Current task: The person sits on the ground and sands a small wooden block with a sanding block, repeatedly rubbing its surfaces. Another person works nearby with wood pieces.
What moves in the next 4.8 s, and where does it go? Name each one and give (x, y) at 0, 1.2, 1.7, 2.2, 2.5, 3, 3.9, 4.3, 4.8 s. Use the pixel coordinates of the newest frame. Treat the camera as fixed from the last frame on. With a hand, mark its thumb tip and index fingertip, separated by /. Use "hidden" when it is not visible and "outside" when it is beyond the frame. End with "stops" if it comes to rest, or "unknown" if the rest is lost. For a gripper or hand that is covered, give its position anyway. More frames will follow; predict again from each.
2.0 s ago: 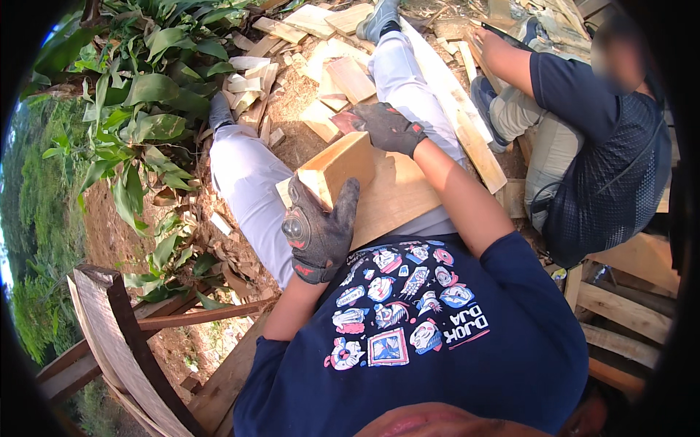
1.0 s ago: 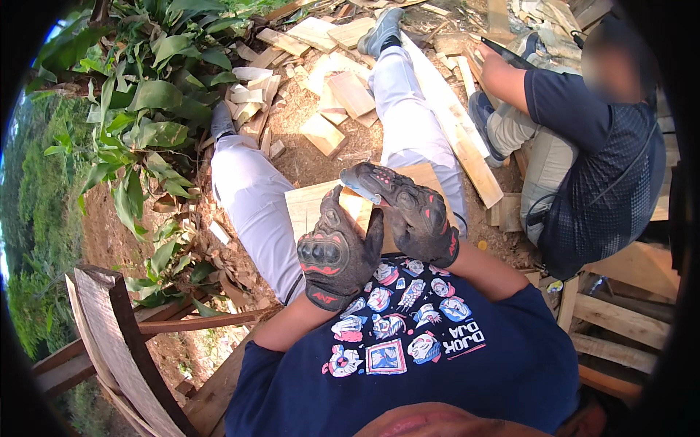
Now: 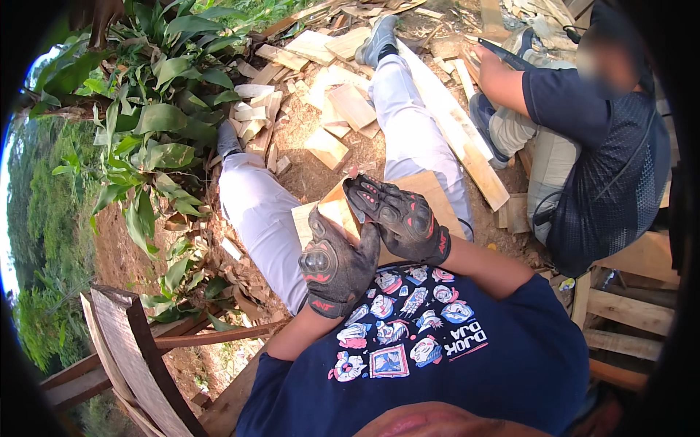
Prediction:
small wooden block: (340, 210) (351, 208) (359, 212) (363, 208) (365, 209) (362, 210) (361, 208) (350, 214) (360, 229)
folded piece of sandpaper: (354, 203) (376, 145) (360, 171) (372, 163) (372, 164) (368, 169) (364, 171) (359, 179) (338, 201)
left hand: (368, 227)/(326, 209) (372, 234)/(331, 215) (377, 233)/(335, 211) (379, 232)/(342, 214) (379, 236)/(344, 219) (377, 235)/(345, 218) (375, 233)/(339, 210) (356, 237)/(324, 207) (369, 241)/(342, 219)
right hand: (376, 210)/(354, 183) (400, 173)/(381, 152) (389, 196)/(368, 173) (394, 187)/(373, 170) (390, 184)/(374, 172) (387, 187)/(376, 176) (389, 188)/(372, 172) (384, 202)/(361, 184) (388, 216)/(353, 193)

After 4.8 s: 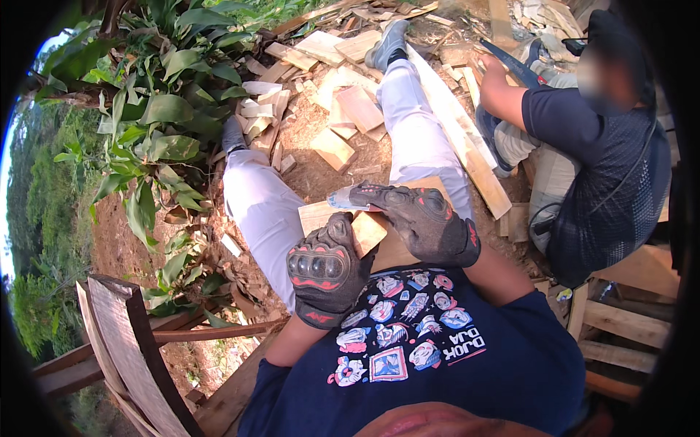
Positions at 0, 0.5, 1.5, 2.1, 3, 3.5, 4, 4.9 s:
small wooden block: (366, 229) (374, 221) (377, 225) (371, 215) (379, 206) (380, 215) (370, 211) (377, 223)
folded piece of sandpaper: (345, 201) (358, 188) (362, 198) (365, 184) (396, 185) (377, 184) (370, 181) (366, 200)
left hand: (374, 242)/(348, 218) (368, 237)/(352, 218) (383, 241)/(351, 214) (385, 230)/(352, 218) (387, 221)/(363, 193) (387, 227)/(356, 204) (380, 227)/(352, 210) (383, 232)/(357, 211)
right hand: (393, 218)/(360, 193) (399, 205)/(376, 190) (405, 215)/(390, 198) (406, 209)/(383, 193) (406, 196)/(383, 180) (399, 195)/(392, 178) (398, 200)/(387, 190) (400, 214)/(391, 201)

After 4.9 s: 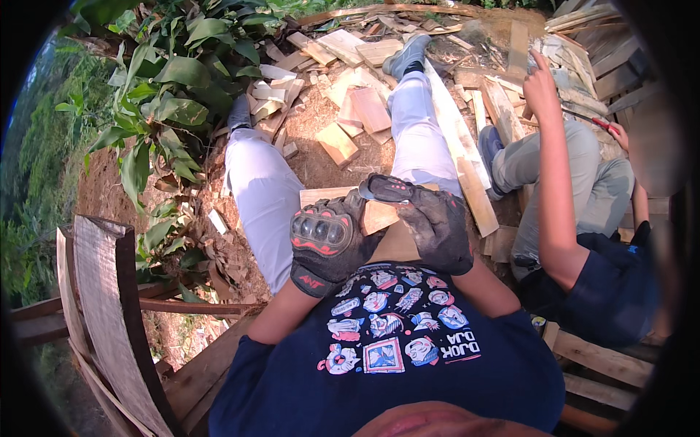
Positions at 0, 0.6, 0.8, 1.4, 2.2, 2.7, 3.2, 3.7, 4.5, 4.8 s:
folded piece of sandpaper: (373, 192) (379, 180) (375, 180) (378, 186) (384, 173) (373, 170) (372, 182) (392, 187) (386, 175) (395, 180)
right hand: (403, 211)/(396, 197) (394, 193)/(389, 178) (400, 198)/(391, 183) (411, 205)/(394, 191) (415, 203)/(399, 186) (411, 201)/(392, 185) (405, 200)/(392, 184) (412, 200)/(399, 187) (413, 199)/(400, 184) (414, 201)/(404, 183)

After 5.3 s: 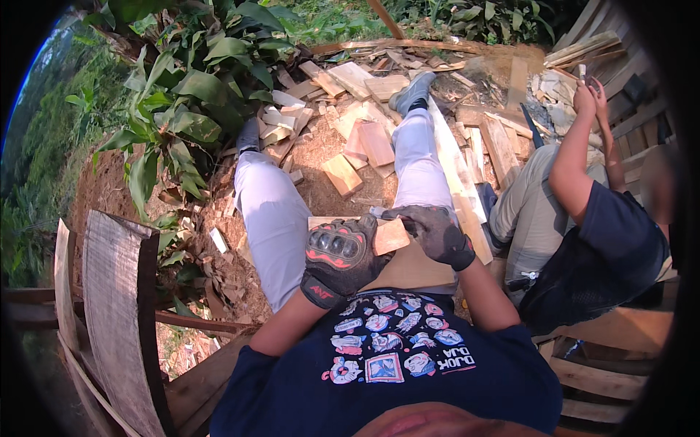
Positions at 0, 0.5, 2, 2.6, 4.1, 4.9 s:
folded piece of sandpaper: (378, 212) (404, 213) (403, 209) (390, 208) (390, 212) (403, 214)
left hand: (391, 246)/(366, 230) (393, 249)/(367, 226) (396, 245)/(371, 230) (398, 246)/(370, 229) (397, 245)/(377, 227) (397, 248)/(381, 226)

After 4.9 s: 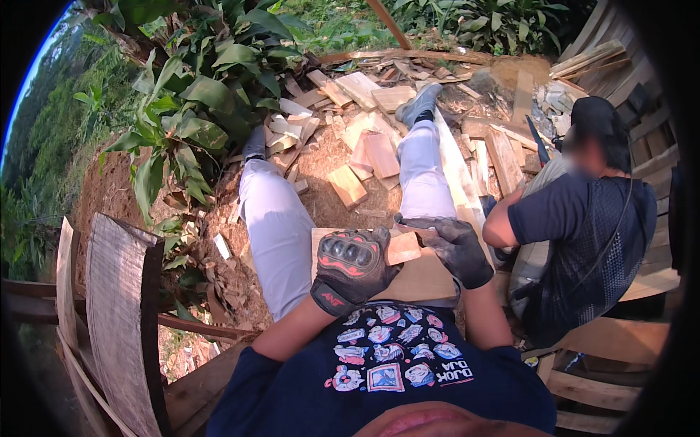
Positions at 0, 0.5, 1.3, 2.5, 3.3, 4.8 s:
folded piece of sandpaper: (408, 227) (391, 222) (410, 225) (404, 224) (403, 211) (400, 212)

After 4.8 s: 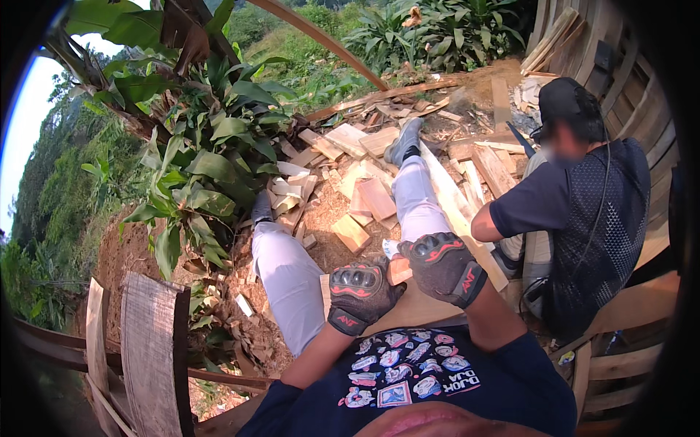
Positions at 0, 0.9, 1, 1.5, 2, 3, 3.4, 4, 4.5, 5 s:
small wooden block: (399, 270) (383, 269) (381, 271) (373, 294) (376, 314) (358, 306) (372, 305) (388, 301) (385, 303) (384, 317)
folded piece of sandpaper: (390, 248) (376, 243) (371, 251) (380, 270) (379, 287) (359, 287) (374, 282) (381, 273) (386, 277) (379, 297)
left hand: (402, 285)/(386, 271) (392, 288)/(371, 268) (390, 291)/(371, 269) (384, 303)/(364, 282) (377, 321)/(365, 294) (376, 306)/(353, 287) (379, 315)/(361, 292) (385, 321)/(374, 293) (384, 323)/(371, 292) (380, 326)/(368, 296)
right hand: (411, 267)/(409, 254) (406, 267)/(394, 255) (407, 268)/(394, 255) (402, 283)/(384, 270) (401, 293)/(380, 282) (393, 293)/(367, 273) (402, 286)/(382, 273) (410, 281)/(392, 273) (412, 288)/(396, 278) (408, 294)/(390, 282)

